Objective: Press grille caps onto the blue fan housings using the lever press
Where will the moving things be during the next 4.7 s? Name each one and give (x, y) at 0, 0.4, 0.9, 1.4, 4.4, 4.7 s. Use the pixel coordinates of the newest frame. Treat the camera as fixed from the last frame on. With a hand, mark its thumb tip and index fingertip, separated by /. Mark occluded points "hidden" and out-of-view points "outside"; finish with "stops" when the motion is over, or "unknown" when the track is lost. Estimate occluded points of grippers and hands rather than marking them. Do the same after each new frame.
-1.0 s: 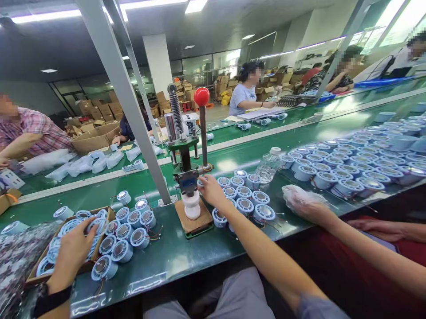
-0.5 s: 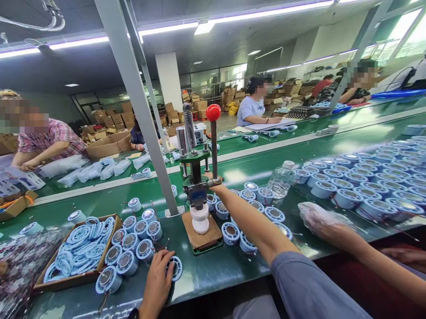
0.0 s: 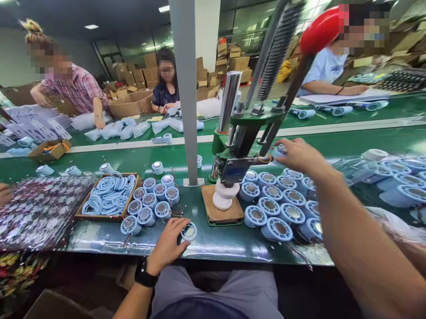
blue grille cap: (188, 232) (190, 231) (202, 236) (200, 234) (232, 197) hidden
blue fan housing: (280, 152) (225, 246) (205, 241) (201, 238) (228, 200) (261, 209)
left hand: (186, 241)/(192, 221) (192, 243)/(193, 215) (198, 246)/(203, 216) (195, 245)/(205, 215) (114, 184)/(108, 188) unknown
right hand: (279, 158)/(280, 153) (242, 265)/(220, 260) (208, 244)/(204, 225) (200, 241)/(205, 220) (223, 198)/(242, 182) (256, 203)/(260, 188)

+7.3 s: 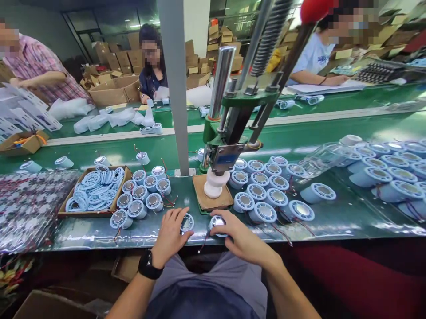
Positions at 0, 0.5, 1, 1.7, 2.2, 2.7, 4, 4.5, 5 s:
press lever with red knob: (318, 7) (318, 7) (318, 7) (292, 14) (374, 263) outside outside stops
blue grille cap: (186, 222) (195, 222) (194, 221) (209, 179) (214, 178) (305, 187) stops
blue fan housing: (218, 226) (199, 227) (194, 225) (208, 184) (213, 183) (301, 190) stops
blue fan housing: (201, 154) hidden hidden hidden hidden hidden hidden hidden (286, 190)
left hand: (186, 231)/(188, 209) (193, 229)/(189, 202) (194, 230)/(189, 202) (219, 188)/(214, 174) (220, 195)/(211, 172) (191, 190)/(188, 171) (105, 167)/(104, 168) unknown
right hand: (233, 243)/(211, 239) (201, 232)/(201, 210) (197, 231)/(196, 207) outside (362, 261)/(350, 241) (314, 52)/outside (326, 195)/(343, 184) unknown

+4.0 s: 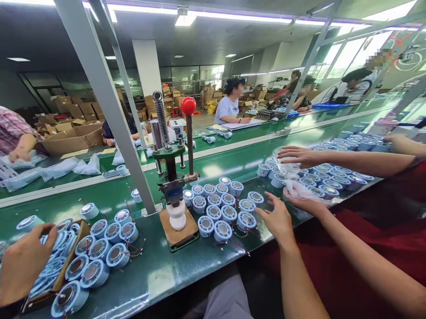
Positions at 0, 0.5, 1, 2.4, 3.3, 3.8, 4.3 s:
press lever with red knob: (188, 105) (188, 105) (188, 105) (188, 105) (188, 105) (185, 108) (253, 236)
blue grille cap: hidden hidden hidden (167, 262) (166, 263) (177, 211) (177, 212)
blue fan housing: hidden hidden (215, 210) (168, 267) (166, 268) (177, 217) (178, 216)

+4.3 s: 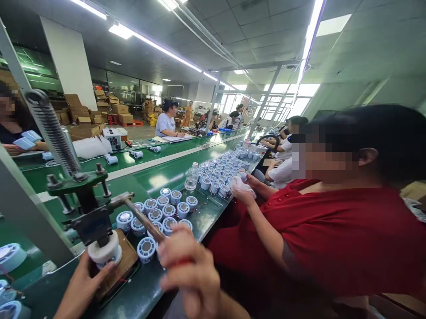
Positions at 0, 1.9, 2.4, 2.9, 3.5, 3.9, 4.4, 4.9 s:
press lever with red knob: (181, 261) (114, 121) stops
blue grille cap: (106, 252) hidden hidden hidden (201, 217) stops
blue fan housing: (109, 257) hidden hidden hidden (200, 220) stops
blue fan housing: hidden hidden hidden (164, 209) (125, 312) outside outside outside
right hand: (177, 275)/(158, 280) (171, 201)/(169, 193) unknown

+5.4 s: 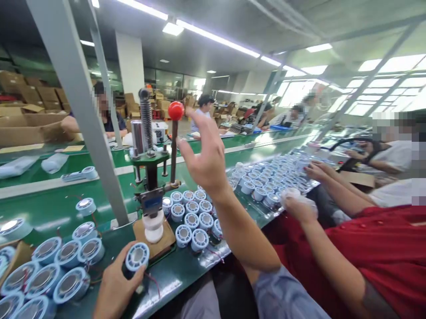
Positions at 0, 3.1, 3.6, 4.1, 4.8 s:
blue grille cap: (137, 256) (246, 211) stops
blue fan housing: (138, 261) (245, 213) stops
blue grille cap: hidden hidden hidden outside (117, 305)
left hand: (142, 261)/(137, 244) outside outside outside outside/(124, 278)

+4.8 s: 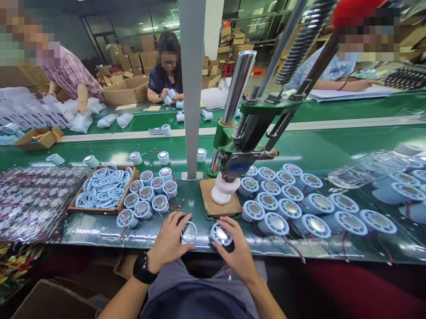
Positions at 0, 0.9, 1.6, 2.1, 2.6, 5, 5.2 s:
press lever with red knob: (356, 9) (356, 9) outside outside outside outside outside
blue grille cap: (188, 232) (201, 227) (225, 184) (226, 186) (226, 188) hidden hidden
blue fan housing: (222, 235) (202, 231) (223, 190) (224, 191) (223, 195) hidden hidden
blue grille cap: hidden hidden hidden hidden hidden (99, 175) (184, 235)
blue fan housing: (201, 155) (201, 155) hidden hidden hidden hidden (328, 152)
left hand: (191, 243)/(192, 217) (201, 239)/(201, 211) (226, 196)/(223, 180) (226, 204)/(215, 175) (201, 203)/(197, 180) (106, 174)/(107, 171) (175, 219)/(180, 216)
right hand: (217, 239)/(217, 224) (201, 236)/(202, 213) outside/(307, 1) (371, 299)/(352, 278) (328, 65)/outside unknown

